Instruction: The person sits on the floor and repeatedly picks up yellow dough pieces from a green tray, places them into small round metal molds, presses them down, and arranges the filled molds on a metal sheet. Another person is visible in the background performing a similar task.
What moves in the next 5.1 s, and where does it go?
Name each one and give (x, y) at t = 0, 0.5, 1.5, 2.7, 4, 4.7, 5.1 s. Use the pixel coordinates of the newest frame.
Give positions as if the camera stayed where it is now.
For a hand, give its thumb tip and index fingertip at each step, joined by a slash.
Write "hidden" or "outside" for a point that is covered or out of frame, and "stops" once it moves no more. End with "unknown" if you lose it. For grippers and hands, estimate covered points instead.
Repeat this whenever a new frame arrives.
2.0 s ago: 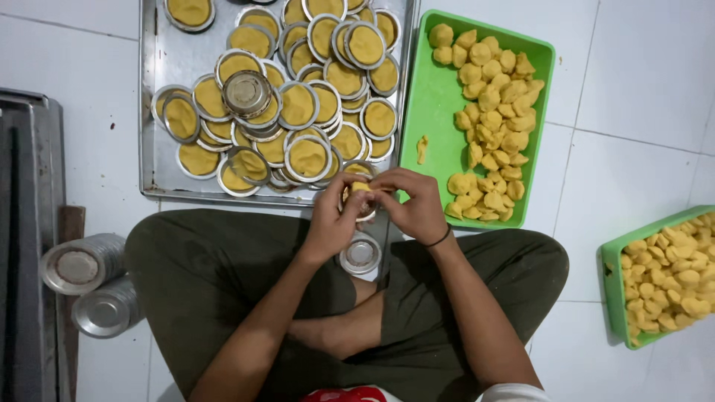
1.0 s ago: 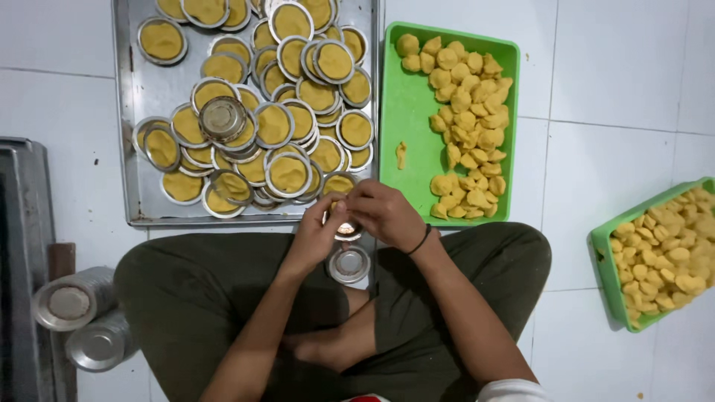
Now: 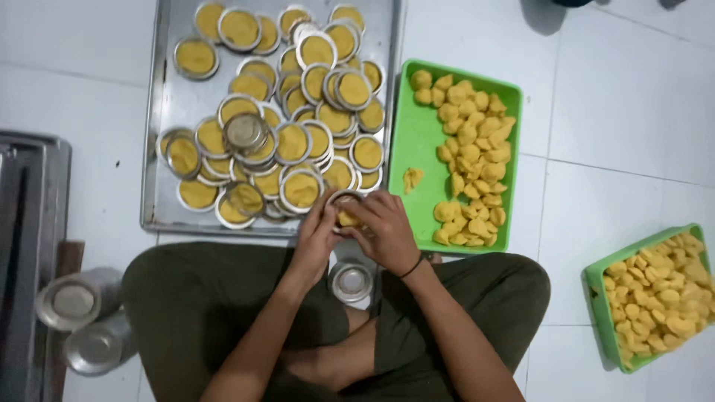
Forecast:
round metal mold: (346, 212) (346, 217) (345, 216) (345, 214) (297, 66) stops
round metal mold: (351, 281) (351, 281) (351, 281) (351, 281) (370, 260) (339, 211) (343, 215)
yellow dough piece: hidden hidden (346, 217) (345, 214) (298, 64) stops
yellow dough piece: hidden hidden hidden hidden (423, 213) (357, 223) (355, 223)
left hand: (331, 206)/(335, 188) (340, 210)/(346, 207) (334, 207)/(341, 197) (346, 219)/(343, 197) (374, 256)/(371, 257) (340, 217)/(325, 190) (341, 226)/(326, 192)
right hand: (343, 228)/(341, 206) (402, 202)/(408, 203) (343, 221)/(344, 214) (351, 209)/(348, 208) (410, 225)/(431, 207) (348, 246)/(351, 225) (364, 228)/(363, 216)

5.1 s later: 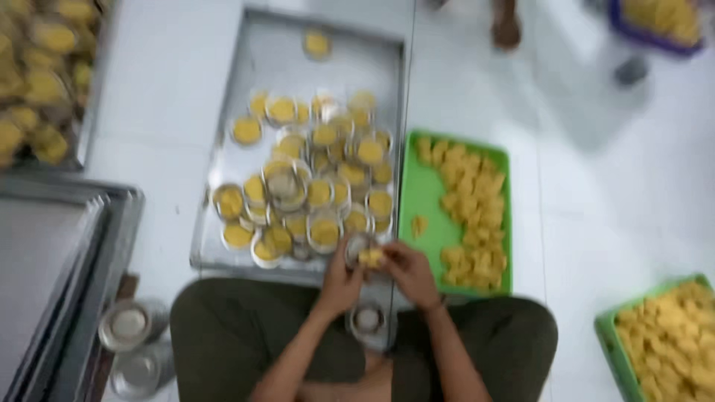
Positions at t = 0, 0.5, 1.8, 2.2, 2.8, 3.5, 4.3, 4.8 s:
yellow dough piece: (372, 258) (366, 264) (430, 227) (414, 237) (414, 237) hidden hidden hidden
left hand: (360, 260)/(346, 231) (352, 251)/(351, 237) (368, 252)/(367, 240) (349, 241)/(358, 237) (344, 245)/(350, 237) (348, 251)/(352, 243) (350, 250)/(356, 242) (353, 242)/(361, 238)
right hand: (380, 260)/(379, 250) (358, 273)/(374, 270) (447, 224)/(448, 221) (353, 265)/(358, 252) (456, 211)/(456, 228) (433, 227)/(439, 217) (424, 254)/(434, 235) (390, 240)/(394, 245)

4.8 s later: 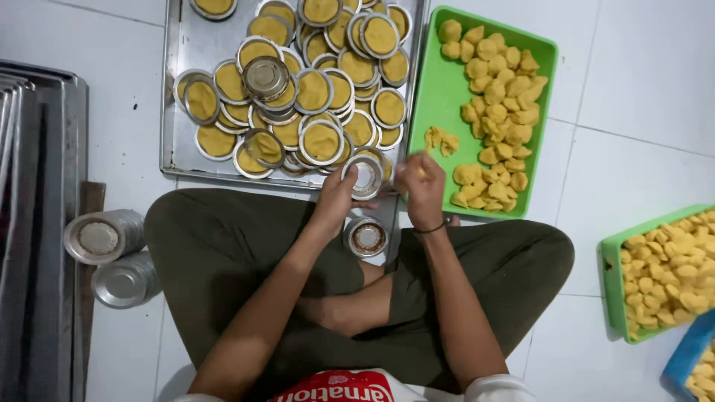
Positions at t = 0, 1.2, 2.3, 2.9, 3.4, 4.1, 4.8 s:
round metal mold: (363, 176) (367, 181) (322, 107) stops
round metal mold: (365, 237) (365, 237) hidden (377, 228) (383, 202) (373, 190) (369, 191)
yellow dough piece: (420, 173) (369, 182) (322, 107) stops
yellow dough piece: hidden hidden hidden hidden (447, 163) (373, 191) (369, 193)
left hand: (353, 164)/(362, 159) (361, 169)/(372, 162) (364, 254)/(389, 227) (383, 235)/(375, 230) (379, 189)/(369, 196) (370, 182)/(376, 171) (368, 179)/(372, 184)
right hand: (398, 165)/(402, 171) (360, 183)/(363, 186) (504, 137)/(496, 160) (468, 136)/(479, 131) (435, 168)/(456, 151) (381, 179)/(379, 177) (377, 185)/(381, 198)

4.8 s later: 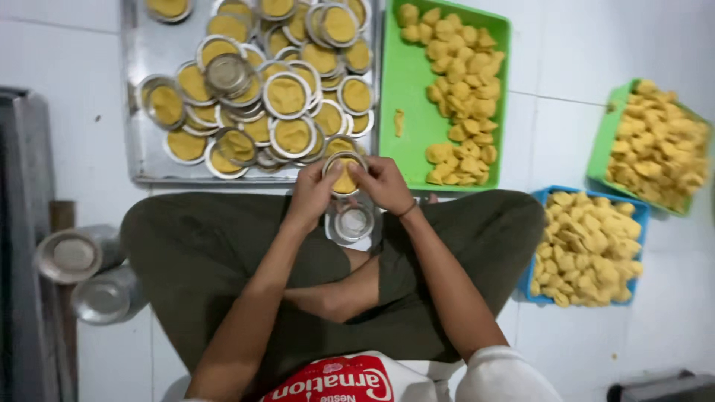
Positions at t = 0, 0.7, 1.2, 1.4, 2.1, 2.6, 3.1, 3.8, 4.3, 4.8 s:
round metal mold: (344, 174) (264, 173) (264, 173) (264, 173) (264, 173) (264, 173) (261, 135) (247, 129) stops
round metal mold: (352, 221) (357, 225) (369, 220) (365, 209) (343, 164) (330, 69) (327, 51) stops
round metal mold: hidden hidden hidden hidden (356, 221) (356, 221) (356, 221) (368, 224) (364, 216) (346, 174)
yellow dough piece: (344, 176) (264, 173) (264, 173) (264, 173) (264, 173) (264, 173) (261, 135) (247, 129) stops
yellow dough piece: hidden hidden hidden (384, 141) (342, 165) (330, 69) (327, 49) stops
yellow dough piece: hidden hidden hidden hidden hidden hidden hidden hidden (440, 118) (392, 155)
left hand: (340, 161)/(345, 166) (362, 227)/(361, 194) (362, 221)/(374, 202) (372, 221)/(368, 208) (339, 154)/(346, 148) (290, 158)/(230, 137) (271, 137)/(230, 135) (355, 240)/(371, 208) (374, 228)/(362, 222) (335, 163)/(334, 166)
right hand: (351, 166)/(355, 178) (434, 158)/(430, 156) (407, 143)/(416, 165) (380, 148)/(387, 129) (341, 161)/(344, 160) (389, 136)/(393, 112) (424, 168)/(432, 168) (402, 129)/(414, 98) (429, 123)/(455, 109) (383, 155)/(385, 154)

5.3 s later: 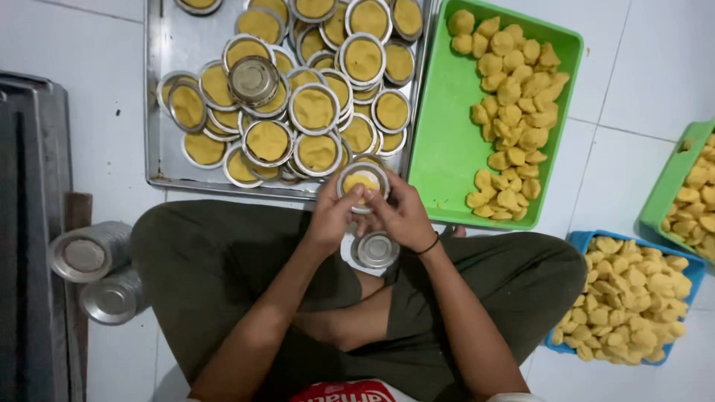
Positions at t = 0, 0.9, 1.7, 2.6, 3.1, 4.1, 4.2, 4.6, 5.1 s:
round metal mold: (363, 186) (382, 192) (382, 43) stops
round metal mold: (378, 249) (378, 249) (388, 250) (381, 226) (391, 225) (373, 232) (374, 231) (375, 213) (361, 184)
yellow dough piece: (361, 183) (383, 190) (382, 43) stops
left hand: (359, 185)/(359, 168) (384, 211)/(385, 175) (371, 267)/(394, 233) (386, 220)/(372, 224) (395, 215)/(378, 223) (380, 230)/(366, 235) (381, 232)/(367, 236) (377, 201)/(367, 207) (345, 173)/(357, 160)
right hand: (367, 190)/(363, 169) (386, 189)/(387, 202) (479, 196)/(486, 192) (487, 140)/(492, 135) (542, 69)/(549, 62) (433, 158)/(430, 122) (430, 177)/(445, 133) (455, 165)/(455, 196) (418, 160)/(406, 144)

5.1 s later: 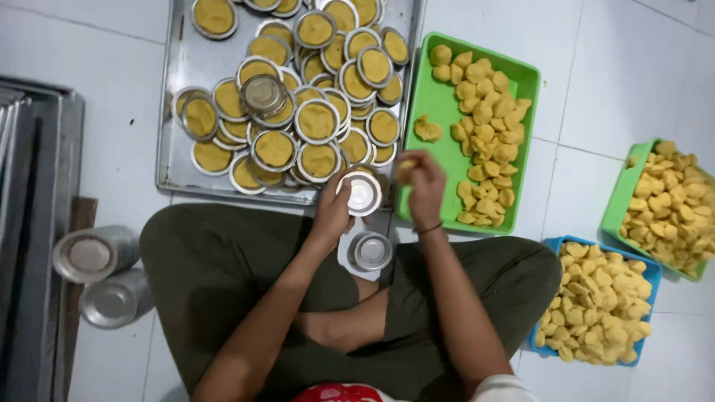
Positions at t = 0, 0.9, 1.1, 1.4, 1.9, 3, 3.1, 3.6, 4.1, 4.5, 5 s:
round metal mold: (359, 193) (359, 197) (359, 197) (363, 194) (357, 193) (356, 188) (357, 190) (356, 189) (356, 187) (356, 194) (317, 28)
yellow dough piece: hidden hidden hidden hidden (382, 159) (353, 186) (355, 190) (357, 188) (354, 187) (353, 199) (317, 28)
left hand: (345, 182)/(355, 171) (353, 187)/(358, 178) (355, 188)/(362, 177) (364, 191)/(364, 172) (346, 181)/(355, 174) (365, 188)/(362, 163) (358, 188)/(358, 166) (354, 180)/(355, 165) (365, 192)/(356, 165) (340, 172)/(344, 174) (330, 169)/(332, 164)
right hand: (412, 169)/(401, 155) (427, 170)/(420, 147) (429, 179)/(424, 167) (426, 168)/(421, 168) (375, 168)/(386, 140) (365, 170)/(360, 164) (362, 178)/(357, 170) (355, 193)/(354, 170) (363, 172)/(365, 167) (356, 189)/(367, 180) (429, 122)/(436, 93)

